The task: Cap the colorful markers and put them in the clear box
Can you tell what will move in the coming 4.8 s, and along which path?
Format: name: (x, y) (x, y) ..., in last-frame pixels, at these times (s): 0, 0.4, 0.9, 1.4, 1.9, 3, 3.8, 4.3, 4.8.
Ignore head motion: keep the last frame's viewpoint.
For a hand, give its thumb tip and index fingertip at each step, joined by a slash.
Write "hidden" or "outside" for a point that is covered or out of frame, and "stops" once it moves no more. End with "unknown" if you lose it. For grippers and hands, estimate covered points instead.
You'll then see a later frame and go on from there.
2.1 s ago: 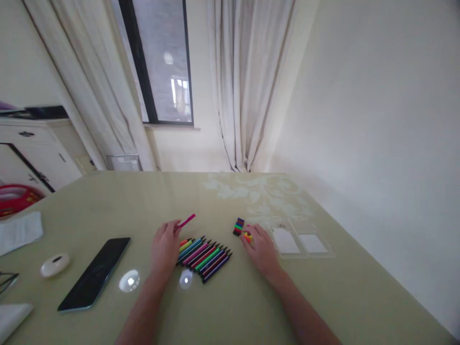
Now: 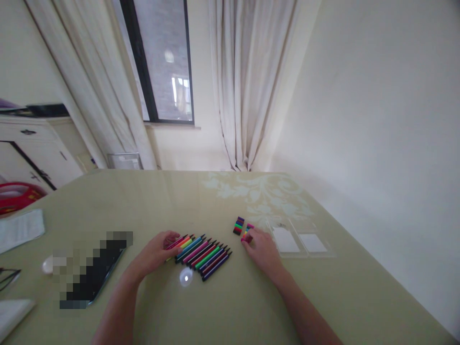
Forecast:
magenta marker: (176, 242) (179, 242) (182, 241) (185, 239) (187, 238) (193, 233) (192, 234) (191, 236) (188, 231)
coral orange marker: (180, 244) (183, 243) (185, 241) (188, 241) (191, 239) (195, 235) (196, 234) (190, 240) (197, 229)
yellow marker: (183, 247) (182, 247) (184, 246) (187, 244) (192, 240) (196, 238) (198, 237) (191, 243) (199, 230)
light blue marker: (189, 248) (189, 248) (189, 248) (189, 248) (191, 246) (197, 241) (200, 237) (200, 235) (200, 233)
dark green marker: (192, 250) (192, 250) (192, 250) (192, 250) (192, 250) (198, 244) (201, 239) hidden hidden
light pink marker: (196, 252) (196, 252) (196, 252) (196, 252) (196, 252) (200, 248) (204, 242) hidden hidden
black marker: (200, 254) (200, 254) (200, 254) (200, 254) (200, 254) (202, 252) (206, 245) hidden hidden
bright green marker: (208, 258) (208, 258) (208, 258) (208, 258) (208, 258) (207, 258) (210, 253) (218, 248) (213, 243)
dark blue marker: (211, 261) (211, 261) (211, 261) (211, 261) (211, 261) (212, 260) (213, 257) (222, 252) (217, 246)
brown marker: (214, 264) (214, 264) (214, 264) (214, 264) (214, 264) (214, 263) (214, 261) (224, 256) (218, 250)
dark purple marker: (217, 266) (217, 266) (217, 266) (217, 266) (217, 266) (216, 267) (216, 264) (223, 259) (218, 253)
left hand: (184, 246)/(180, 239) (183, 244)/(182, 241) (184, 240)/(185, 239) (189, 240)/(188, 237) (192, 239)/(191, 236) (185, 230)/(184, 227) (187, 234)/(180, 227) (223, 250)/(208, 231) (207, 241)/(194, 229)

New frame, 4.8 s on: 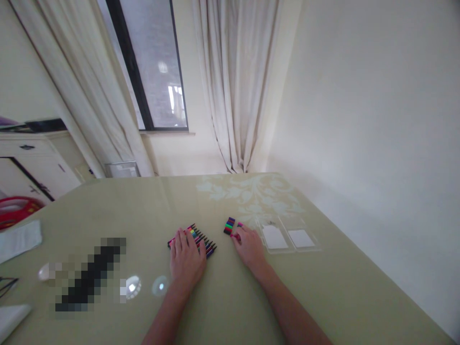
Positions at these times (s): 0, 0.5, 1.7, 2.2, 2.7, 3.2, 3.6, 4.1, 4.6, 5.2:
magenta marker: (180, 234) (176, 221) (172, 222) stops
coral orange marker: (189, 231) hidden (172, 225) stops
yellow marker: (191, 232) (184, 224) (172, 228) stops
light blue marker: (193, 235) (185, 226) hidden (171, 226) stops
black marker: hidden hidden hidden hidden (187, 234) (184, 236) (183, 236) (185, 230) (209, 237) (213, 240)
bright green marker: (206, 243) (195, 235) (191, 235) (188, 235) (184, 239) stops
dark blue marker: (208, 246) (198, 238) (193, 238) (191, 238) (186, 242) stops
brown marker: (210, 250) (198, 241) (194, 241) (191, 241) (187, 245) stops
dark purple marker: (211, 253) (198, 244) (195, 244) (193, 244) (189, 249) stops
left hand: (200, 242)/(187, 231) (188, 230)/(178, 221) (200, 241)/(188, 223) (195, 243)/(190, 231) (189, 245)/(187, 246) (173, 233)/(174, 235) (176, 238)/(177, 239) (181, 234)/(182, 235) (201, 240)/(204, 240) (205, 243)/(208, 242)
right hand: (235, 236)/(233, 239) (236, 236)/(234, 240) (239, 235)/(237, 239) (253, 225)/(251, 228) (233, 236)/(229, 231) (231, 238)/(227, 234) (231, 238)/(228, 237) (230, 233)/(228, 233) (230, 233)/(229, 230) (225, 238)/(224, 235)

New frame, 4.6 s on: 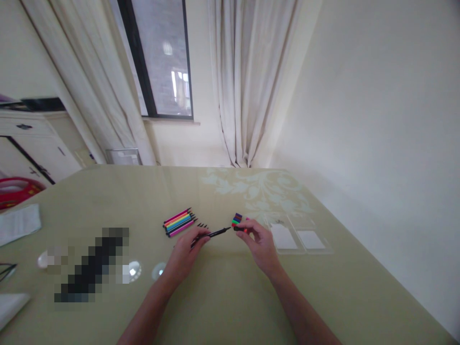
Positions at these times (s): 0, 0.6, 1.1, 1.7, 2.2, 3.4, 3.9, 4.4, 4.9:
black marker: (216, 233) (220, 237) (222, 241) (221, 262) stops
red marker: (190, 232) (190, 232) (190, 232) (190, 232) (189, 231) (193, 222) (215, 233) (220, 236) (218, 240)
black marker cap: (239, 229) (235, 235) (237, 239) (238, 262) stops
red marker cap: (234, 225) (234, 225) (234, 225) (234, 225) (234, 225) (234, 233) (238, 228) (234, 236) (236, 237)
left hand: (207, 236)/(210, 236) (211, 239)/(213, 238) (215, 242)/(217, 242) (184, 233)/(185, 235) (182, 234)/(185, 236) (191, 227)/(193, 225) (208, 235)/(212, 233) (211, 238)/(216, 235) (206, 233)/(210, 233)
right hand: (238, 231)/(237, 227) (233, 235)/(232, 233) (232, 240)/(230, 238) (236, 256)/(237, 253) (246, 229)/(246, 229) (236, 232)/(234, 233) (238, 230)/(235, 227) (233, 236)/(230, 233) (232, 238)/(232, 237)

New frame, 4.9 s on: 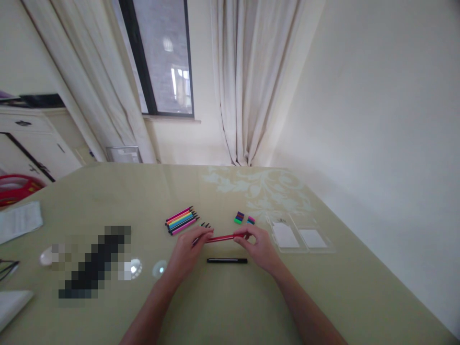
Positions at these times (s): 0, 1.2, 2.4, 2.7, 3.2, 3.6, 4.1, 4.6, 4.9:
red marker: (221, 239) (224, 251) stops
bright green marker: hidden (206, 227) (223, 234) (230, 238) (224, 247) stops
dark blue marker: (197, 237) (197, 237) (197, 237) (197, 237) (197, 233) (197, 230) (213, 232) (223, 235) (223, 236)
red marker cap: (239, 236) (241, 252) stops
bright green marker cap: (238, 221) (238, 226) (237, 233) (245, 235) (240, 248) stops
dark blue marker cap: (239, 218) (239, 218) (239, 218) (239, 218) (239, 218) (238, 227) (235, 229) (238, 233) (238, 235)
left hand: (209, 232)/(213, 231) (202, 229)/(203, 226) (209, 233)/(212, 228) (191, 230)/(192, 232) (190, 233)/(191, 234) (189, 233)/(191, 232) (208, 236)/(211, 231) (212, 238)/(216, 235) (213, 239)/(217, 237)
right hand: (235, 236)/(235, 235) (239, 228)/(237, 228) (238, 233)/(239, 234) (245, 236)/(244, 235) (244, 229)/(241, 226) (241, 229)/(238, 226) (238, 232)/(235, 229) (235, 234)/(233, 233) (235, 235)/(233, 236)

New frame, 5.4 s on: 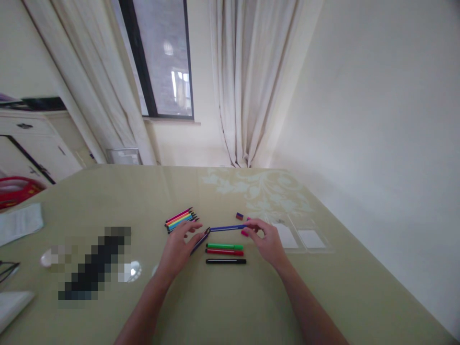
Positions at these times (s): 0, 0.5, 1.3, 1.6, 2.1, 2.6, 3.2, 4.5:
red marker: (223, 252) (223, 252) (223, 252) (223, 252) (223, 252) (223, 252) (232, 259) (223, 262)
bright green marker: (223, 247) (223, 247) (223, 247) (223, 247) (223, 247) (223, 247) (231, 254) (223, 256)
dark blue marker: (227, 228) (221, 243) (222, 242) (222, 242) (222, 242) (222, 242) (231, 245) (222, 247)
brown marker: (200, 240) (194, 233) (190, 229) (211, 232) (215, 234) (223, 237) (230, 250) (221, 252)
dark purple marker: (201, 242) (196, 235) (189, 236) (189, 236) (189, 236) (189, 236) (189, 236) (210, 231)
red marker cap: (239, 253) (239, 253) (239, 253) (239, 253) (239, 253) (239, 253) (240, 259) (240, 262)
dark blue marker cap: (244, 227) (237, 243) (236, 243) (236, 243) (236, 243) (237, 244) (238, 245) (238, 248)
brown marker cap: (239, 217) (239, 217) (239, 230) (237, 229) (232, 233) (233, 236) (237, 250) (237, 253)
dark purple marker cap: (240, 215) (240, 215) (240, 215) (240, 215) (240, 215) (240, 215) (240, 215) (238, 226)
left hand: (204, 234)/(203, 228) (192, 237)/(192, 234) (189, 230)/(189, 230) (207, 233)/(208, 230) (212, 236)/(213, 235) (214, 238)/(216, 237) (227, 256)/(232, 244) (209, 233)/(212, 229)
right hand: (245, 228)/(243, 226) (240, 244)/(239, 244) (239, 228)/(236, 230) (237, 229)/(234, 228) (233, 234)/(229, 233) (231, 237)/(229, 237) (241, 227)/(238, 219) (240, 229)/(235, 225)

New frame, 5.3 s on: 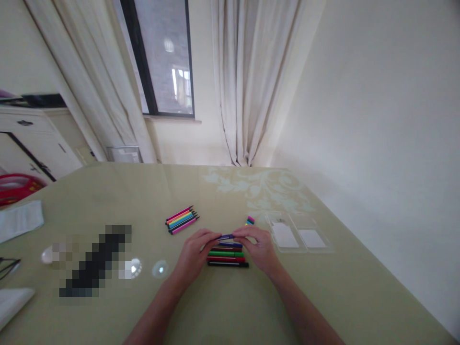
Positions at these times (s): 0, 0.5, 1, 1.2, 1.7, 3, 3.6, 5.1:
light pink marker: (185, 226) (185, 226) (188, 226) (190, 227) (202, 224) (221, 235) (222, 236) (220, 242)
light pink marker cap: (252, 218) (252, 218) (252, 218) (252, 219) (257, 220) (236, 233) (234, 237) (235, 239)
left hand: (218, 238)/(223, 236) (202, 229)/(206, 225) (183, 227)/(182, 228) (186, 228)/(186, 228) (199, 225)/(199, 226) (213, 236)/(217, 235) (214, 236)/(219, 236) (169, 220)/(172, 218)
right hand: (235, 235)/(232, 236) (236, 236)/(234, 234) (249, 227)/(244, 223) (253, 223)/(249, 220) (256, 222)/(256, 224) (235, 234)/(231, 232) (246, 225)/(241, 226) (245, 234)/(245, 235)

